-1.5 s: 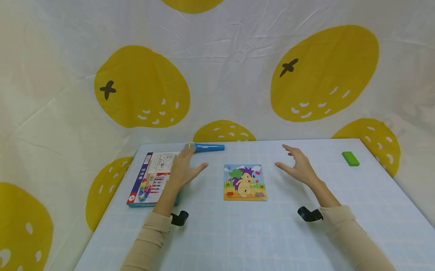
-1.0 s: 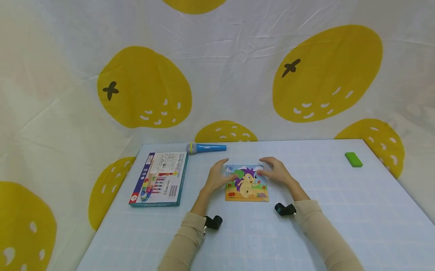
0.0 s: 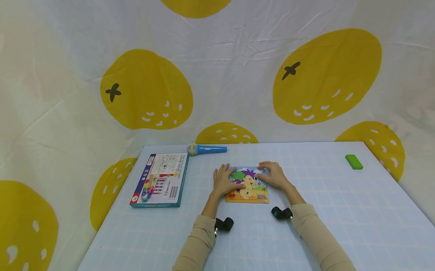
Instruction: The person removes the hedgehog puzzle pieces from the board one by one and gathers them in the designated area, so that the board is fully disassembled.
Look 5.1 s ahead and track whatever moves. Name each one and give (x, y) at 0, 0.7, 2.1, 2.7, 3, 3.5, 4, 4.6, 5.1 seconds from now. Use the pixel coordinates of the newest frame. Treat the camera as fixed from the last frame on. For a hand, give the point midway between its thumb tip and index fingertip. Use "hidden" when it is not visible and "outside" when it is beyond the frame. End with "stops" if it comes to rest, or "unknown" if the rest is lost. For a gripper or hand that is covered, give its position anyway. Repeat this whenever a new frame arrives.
puzzle piece with pink butterfly: (257, 173) (257, 173) (257, 173) (257, 173) (257, 173) (257, 172) (260, 169) (306, 165) (317, 164)
left hand: (240, 177) (242, 178) (251, 178) stops
right hand: (257, 174) (258, 175) (256, 175) (258, 176) (258, 175) (258, 173) (263, 168) (309, 159) (324, 159)

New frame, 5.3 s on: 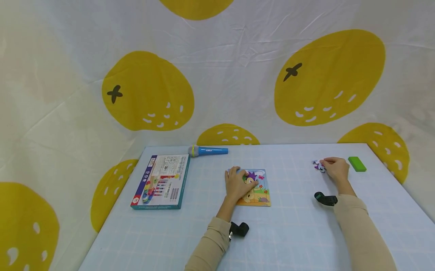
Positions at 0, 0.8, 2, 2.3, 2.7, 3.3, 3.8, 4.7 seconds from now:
left hand: (252, 180) (252, 180) (248, 182) (247, 182) (246, 182) (246, 181) (246, 181) (241, 180)
right hand: (326, 161) (318, 164) (293, 161) (266, 165) (251, 171) (247, 177) stops

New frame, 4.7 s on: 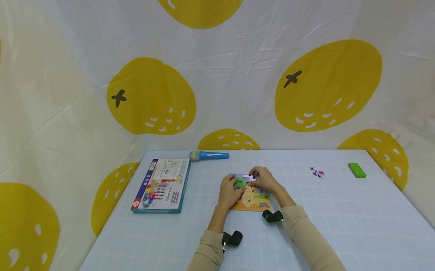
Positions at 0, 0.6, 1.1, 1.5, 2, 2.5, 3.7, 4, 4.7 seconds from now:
puzzle piece with purple spikes: (247, 179) (247, 180) (247, 180) (247, 180) (247, 178) (267, 173) (299, 169) stops
right hand: (248, 181) (249, 179) (249, 179) (248, 179) (249, 177) (272, 168) (306, 166) (303, 169) (305, 171)

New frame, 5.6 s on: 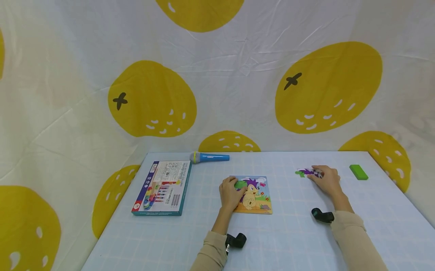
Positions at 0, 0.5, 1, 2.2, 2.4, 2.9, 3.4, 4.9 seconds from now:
left hand: (242, 184) (242, 184) (242, 184) (242, 185) (241, 186) (236, 189) stops
right hand: (312, 172) (323, 177) (322, 175) (321, 171) (300, 170) (257, 177) (238, 183) (238, 180)

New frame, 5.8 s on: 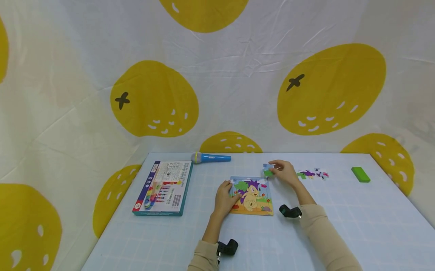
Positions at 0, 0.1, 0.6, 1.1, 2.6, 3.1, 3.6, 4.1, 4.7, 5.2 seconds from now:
puzzle piece with sky and green leaf: (269, 171) (275, 169) (288, 173) stops
left hand: (236, 191) (236, 191) (236, 191) (236, 191) (236, 191) (237, 191) (240, 193) (250, 200) (254, 199) (254, 198)
right hand: (270, 167) (276, 166) (290, 169) (294, 171) (292, 167) (262, 185) (258, 192) (261, 195) stops

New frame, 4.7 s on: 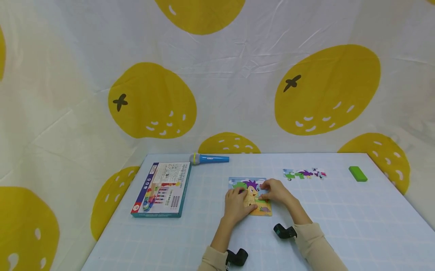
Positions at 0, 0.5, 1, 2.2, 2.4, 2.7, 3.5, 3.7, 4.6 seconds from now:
puzzle piece with hedgehog face: (259, 195) (259, 195) (259, 194) (260, 194) (260, 192) (263, 193) (308, 187) (318, 186) (325, 188)
right hand: (260, 196) (262, 197) (261, 196) (262, 194) (263, 192) (265, 189) (314, 184) (325, 184) (331, 189)

